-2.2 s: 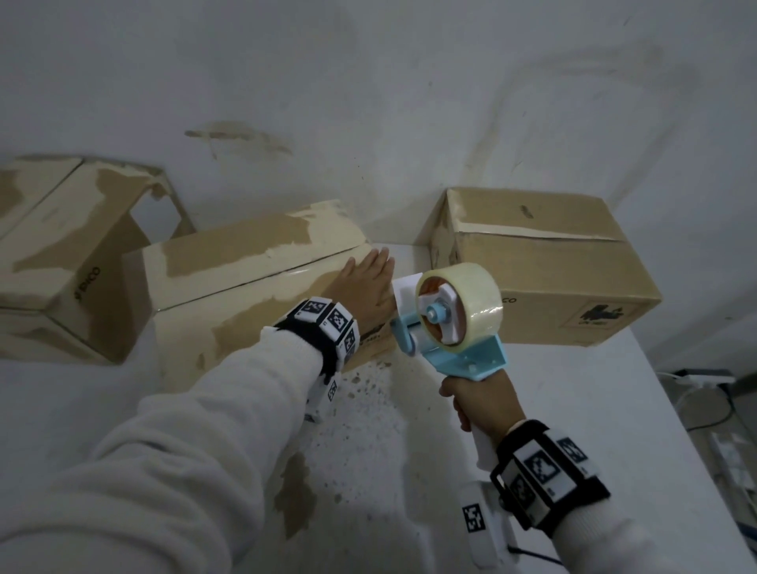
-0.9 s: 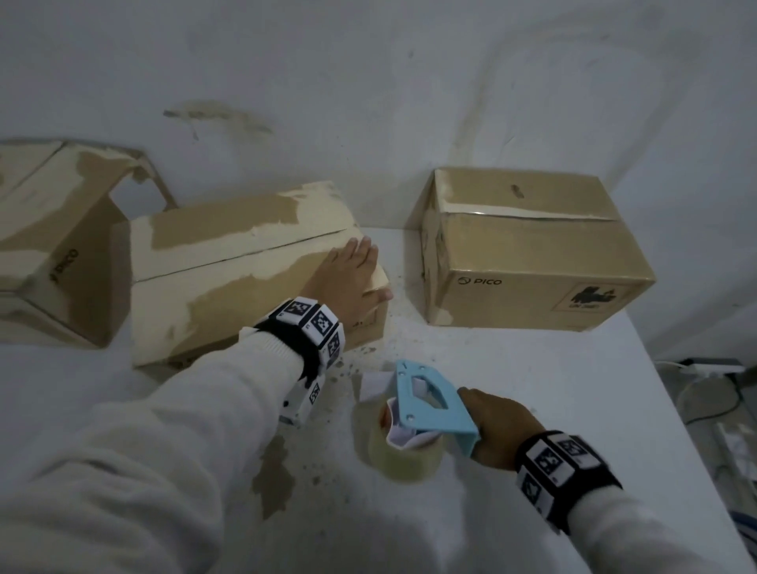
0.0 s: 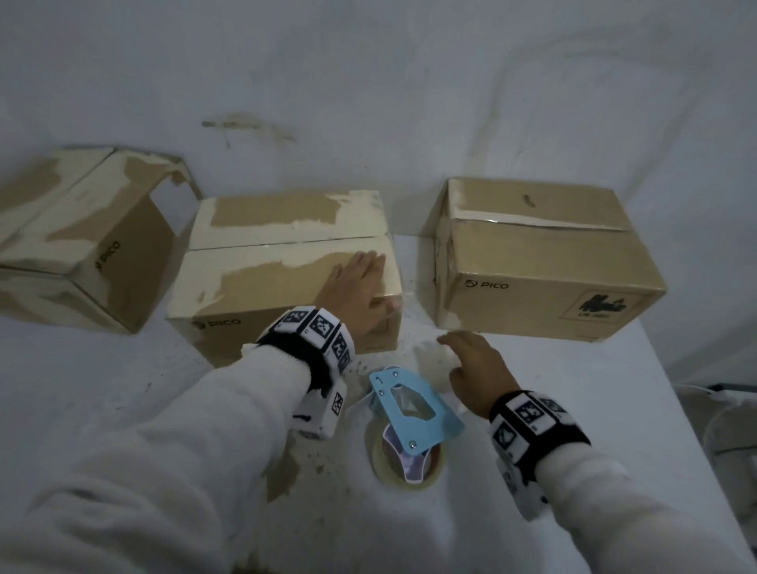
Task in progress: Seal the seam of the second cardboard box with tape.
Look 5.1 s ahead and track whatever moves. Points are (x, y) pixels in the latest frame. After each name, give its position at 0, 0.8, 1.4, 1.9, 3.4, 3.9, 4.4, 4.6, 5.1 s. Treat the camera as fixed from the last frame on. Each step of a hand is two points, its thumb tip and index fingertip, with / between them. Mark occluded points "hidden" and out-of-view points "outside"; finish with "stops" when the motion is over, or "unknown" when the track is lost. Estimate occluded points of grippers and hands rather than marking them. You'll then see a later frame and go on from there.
cardboard box with torn top and printed logo: (287, 270) (288, 271) (286, 277) (295, 277) (304, 279) (290, 277) (301, 254) (303, 256) (292, 253)
left hand: (397, 298)/(381, 254) (203, 283)/(182, 257) (210, 264)/(202, 225) (226, 219)/(216, 207) (223, 211)/(229, 218) (213, 242)/(222, 233) (226, 215)/(232, 210) (228, 219)/(229, 220) (209, 245)/(211, 228)
right hand: (458, 369)/(439, 336) (375, 276)/(397, 257) (390, 278)/(385, 269) (388, 233)/(383, 226) (382, 223)/(390, 239) (356, 256)/(373, 263) (388, 236)/(389, 245) (396, 255)/(397, 258) (372, 258)/(393, 256)

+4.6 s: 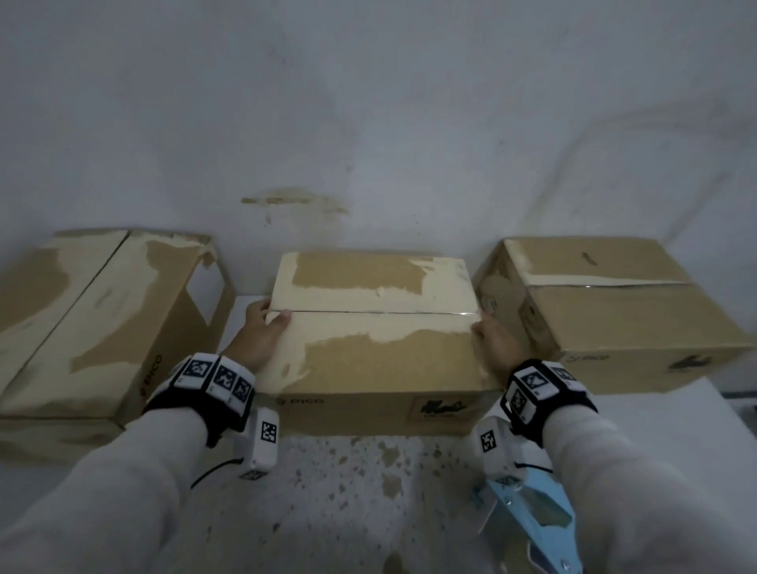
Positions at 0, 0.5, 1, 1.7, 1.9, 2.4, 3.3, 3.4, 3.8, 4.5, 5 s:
left hand: (286, 308)/(278, 304) (277, 346)/(272, 322) (264, 381)/(264, 364) (243, 396)/(239, 407) (245, 396)/(248, 407) (251, 381)/(259, 383) (266, 354)/(258, 321) (273, 349)/(261, 313) (308, 336)/(273, 307) (359, 352)/(326, 305) (352, 421)/(343, 316)
right hand: (481, 331)/(474, 330) (481, 348)/(482, 334) (474, 387)/(489, 361) (502, 395)/(516, 399) (501, 396)/(508, 406) (500, 382)/(498, 392) (491, 357)/(483, 343) (490, 362)/(471, 332) (458, 328)/(474, 305) (397, 345)/(418, 306) (411, 417)/(416, 316)

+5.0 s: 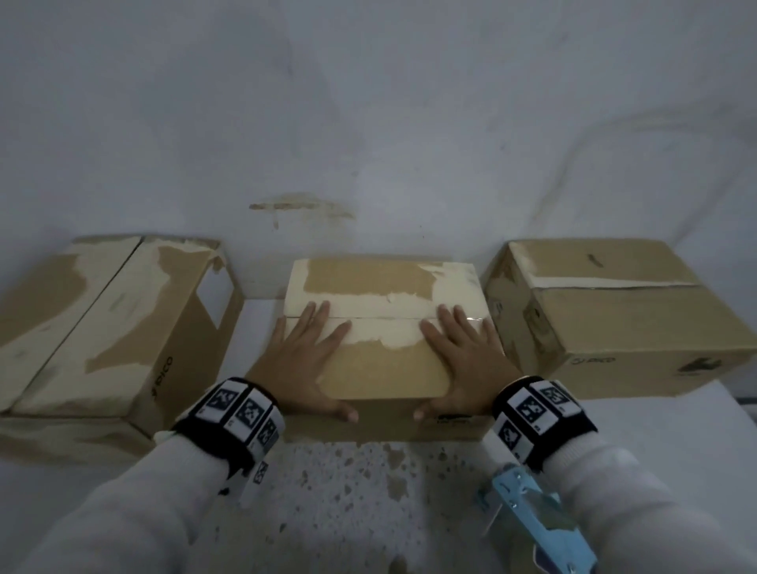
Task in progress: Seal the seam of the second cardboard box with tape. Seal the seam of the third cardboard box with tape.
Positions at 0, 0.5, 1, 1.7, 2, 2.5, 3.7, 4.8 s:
blue tape dispenser with clear tape roll: (539, 525) (539, 525) (539, 525) (539, 525) hidden hidden (538, 520) (390, 363)
cardboard box with torn top and printed logo: (384, 346) (430, 323) (434, 321) (447, 312) stops
torn cardboard box with white label: (104, 341) (104, 341) (104, 341) (104, 341) (104, 341) (127, 341) (199, 445) (204, 424)
left hand: (359, 420)/(350, 318) (419, 373)/(403, 292) (422, 371)/(399, 292) (340, 369)/(326, 310) (153, 418)/(141, 321) (113, 450)/(137, 368) (354, 500)/(315, 432) (308, 432)/(276, 419)
right hand: (417, 417)/(422, 319) (474, 373)/(476, 298) (472, 370)/(473, 298) (354, 375)/(357, 315) (148, 416)/(152, 346) (161, 417)/(152, 361) (577, 520)/(553, 476) (453, 375)/(393, 406)

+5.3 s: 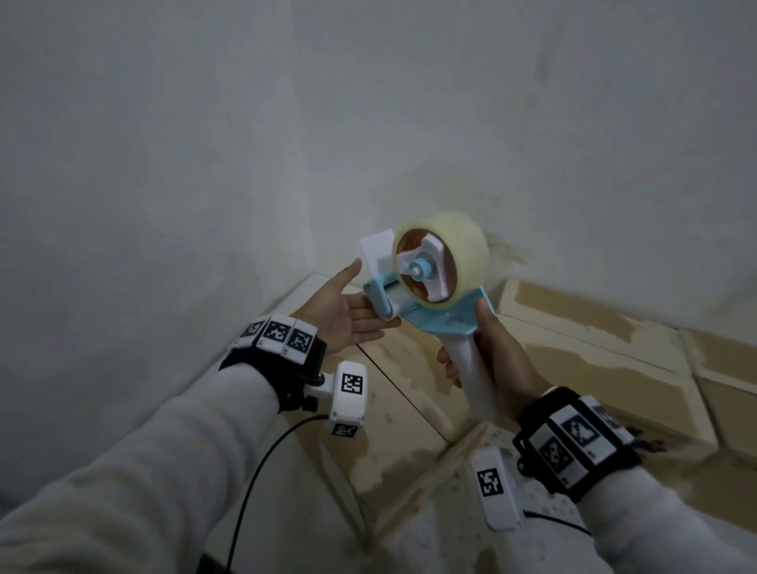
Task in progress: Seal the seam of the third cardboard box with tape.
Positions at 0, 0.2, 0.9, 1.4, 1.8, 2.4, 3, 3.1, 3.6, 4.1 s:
blue tape dispenser with clear tape roll: (435, 284) (404, 275) (366, 278) (354, 294) (352, 297) (340, 296) (420, 375) (416, 365) (361, 311) (415, 362)
torn cardboard box with white label: (396, 426) (396, 426) (396, 426) (396, 426) (396, 426) (396, 426) (371, 409) (360, 399) (333, 339) (332, 337)
left hand: (362, 263)/(390, 305) (357, 278)/(373, 303) (319, 275)/(316, 284) (323, 311)/(311, 321) (318, 311)/(321, 307) (321, 314)/(323, 322) (327, 315)/(327, 300) (330, 317)/(324, 291) (376, 401)/(334, 331) (373, 396)/(344, 327)
right hand: (474, 296)/(429, 336) (442, 294)/(405, 327) (372, 329)/(378, 327) (364, 338)/(368, 332) (363, 342)/(365, 339) (352, 342)/(357, 342) (422, 425)/(419, 423) (418, 417)/(415, 414) (369, 355)/(372, 357) (420, 415)/(423, 412)

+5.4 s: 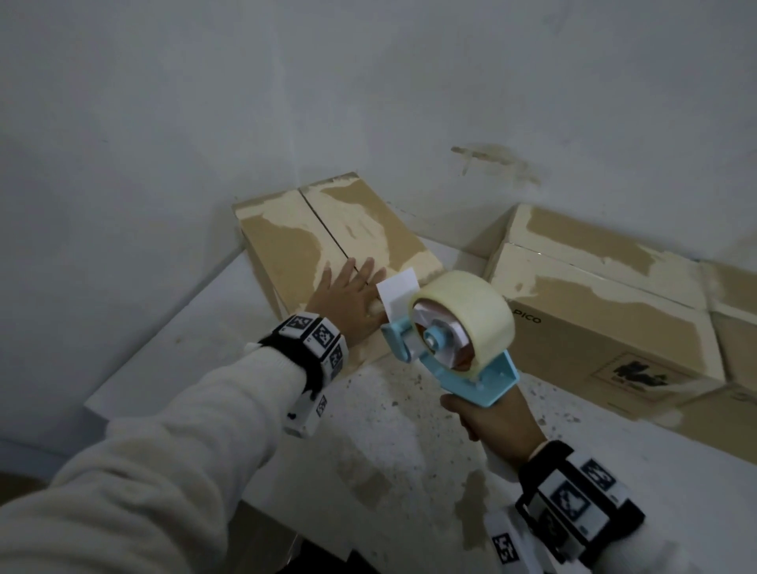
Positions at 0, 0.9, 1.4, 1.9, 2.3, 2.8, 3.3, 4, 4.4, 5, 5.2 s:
blue tape dispenser with clear tape roll: (454, 341) (428, 339) (426, 329) (462, 310) (441, 255) (353, 215) (322, 229) (304, 236) (333, 253) (335, 274) (330, 271)
torn cardboard box with white label: (331, 260) (337, 259) (332, 261) (326, 253) (325, 271) (283, 252) stops
left hand: (389, 310)/(382, 270) (375, 307)/(379, 266) (375, 307)/(371, 264) (399, 309)/(372, 264) (330, 331)/(343, 273) (258, 191)/(299, 233) (257, 213)/(284, 241) (242, 242)/(241, 233) (189, 239)/(174, 228) (211, 243)/(188, 234) (211, 244)/(191, 239)
right hand: (447, 404)/(457, 400) (431, 395)/(439, 391) (439, 391)/(441, 385) (461, 376)/(473, 376) (432, 324)/(448, 333) (349, 288)/(358, 288) (322, 293)/(329, 291) (301, 295)/(311, 290) (331, 308)/(333, 307) (332, 318)/(336, 323) (320, 317)/(330, 322)

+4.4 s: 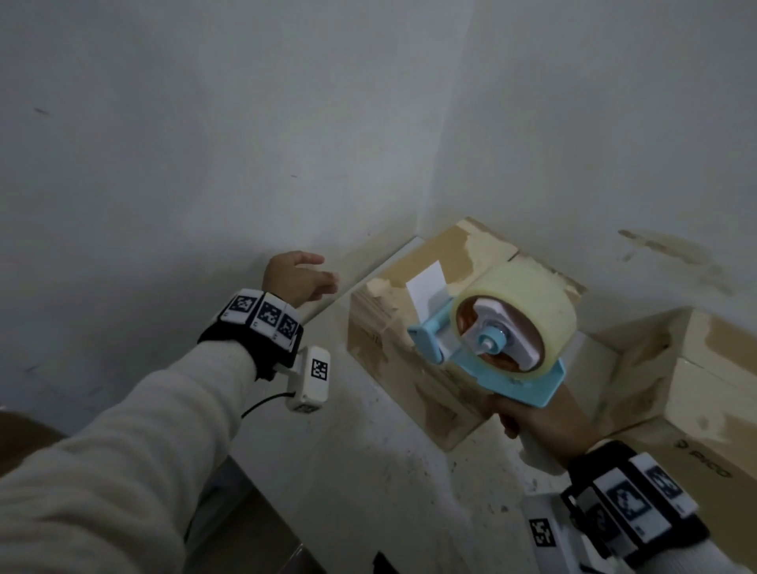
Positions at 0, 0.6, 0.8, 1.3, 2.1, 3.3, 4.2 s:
blue tape dispenser with clear tape roll: (499, 338) (491, 359) (492, 357) (496, 358) (562, 416) (581, 469) (554, 457)
torn cardboard box with white label: (455, 325) (455, 325) (455, 325) (455, 325) (484, 331) (520, 353) (520, 360)
left hand: (337, 279)/(323, 264) (352, 284)/(331, 269) (350, 284)/(330, 274) (357, 294)/(340, 307) (439, 347)/(396, 283) (490, 402)/(494, 350) (472, 433)/(454, 390)
right hand: (482, 398)/(493, 403) (476, 406)/(490, 420) (469, 405)/(486, 420) (478, 409)/(489, 420) (557, 491)/(589, 506) (594, 549)/(607, 544) (550, 533)/(574, 544)

